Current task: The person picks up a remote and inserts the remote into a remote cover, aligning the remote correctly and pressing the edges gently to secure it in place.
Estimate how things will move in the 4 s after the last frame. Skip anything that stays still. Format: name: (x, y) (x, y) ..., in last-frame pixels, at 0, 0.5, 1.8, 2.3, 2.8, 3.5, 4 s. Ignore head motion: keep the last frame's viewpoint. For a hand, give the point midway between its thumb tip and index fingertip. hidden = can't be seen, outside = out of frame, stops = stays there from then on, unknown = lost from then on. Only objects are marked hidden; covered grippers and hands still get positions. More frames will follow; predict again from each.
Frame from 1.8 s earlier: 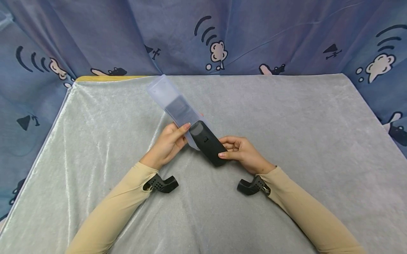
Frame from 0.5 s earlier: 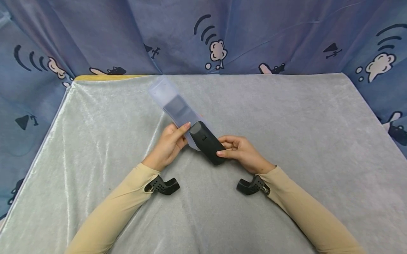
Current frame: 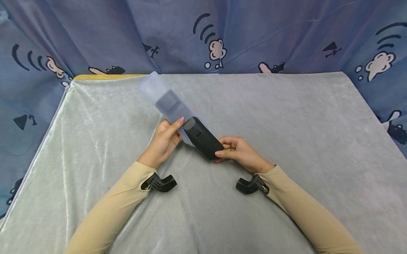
translucent silicone remote cover: (172, 109) (174, 110) (178, 111) (178, 112) (180, 112) (181, 114) (182, 115)
left hand: (193, 117) (197, 118) (201, 121) (202, 122) (203, 122) stops

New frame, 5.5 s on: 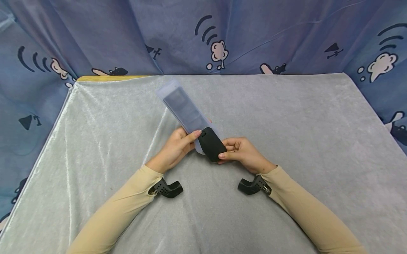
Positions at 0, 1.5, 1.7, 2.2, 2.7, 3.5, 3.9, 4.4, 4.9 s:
translucent silicone remote cover: (187, 117) (186, 120) (186, 120) (187, 121) (189, 122) stops
left hand: (210, 128) (208, 126) (208, 126) (210, 127) (210, 127) (212, 129) (213, 130) (213, 130) (213, 136)

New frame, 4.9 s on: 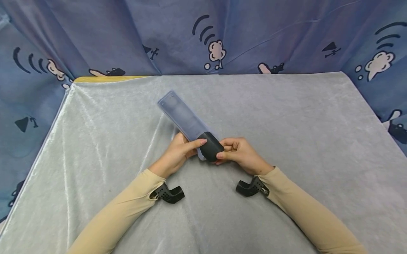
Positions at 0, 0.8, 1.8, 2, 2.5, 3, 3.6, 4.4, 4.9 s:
black remote control: (191, 127) (196, 131) (189, 126) (190, 126) (196, 130) (203, 139) (217, 124) (220, 121) (220, 121)
translucent silicone remote cover: (189, 125) (194, 130) (189, 127) (190, 126) (196, 130) (203, 139) (217, 124) (220, 121) (220, 121)
left hand: (211, 137) (210, 137) (204, 130) (205, 131) (211, 139) (216, 147) (207, 154) (209, 154) (211, 152)
right hand: (220, 151) (226, 147) (225, 155) (224, 156) (223, 140) (209, 122) (225, 109) (229, 105) (229, 105)

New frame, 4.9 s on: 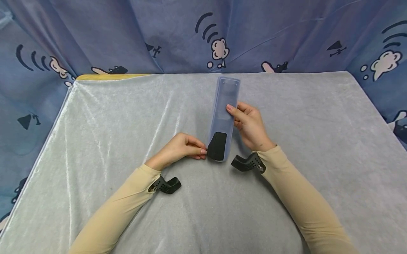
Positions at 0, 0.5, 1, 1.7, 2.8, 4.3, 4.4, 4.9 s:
black remote control: (223, 120) (225, 118) (225, 120) (224, 121) (224, 119) (208, 117) (207, 115) (208, 111)
translucent silicone remote cover: (223, 120) (225, 118) (225, 120) (224, 121) (224, 119) (208, 117) (207, 115) (208, 111)
left hand: (213, 151) (213, 148) (213, 154) (216, 159) (223, 117) (215, 111) stops
right hand: (232, 105) (236, 105) (234, 104) (233, 106) (234, 105) (228, 112) (228, 112) (220, 123)

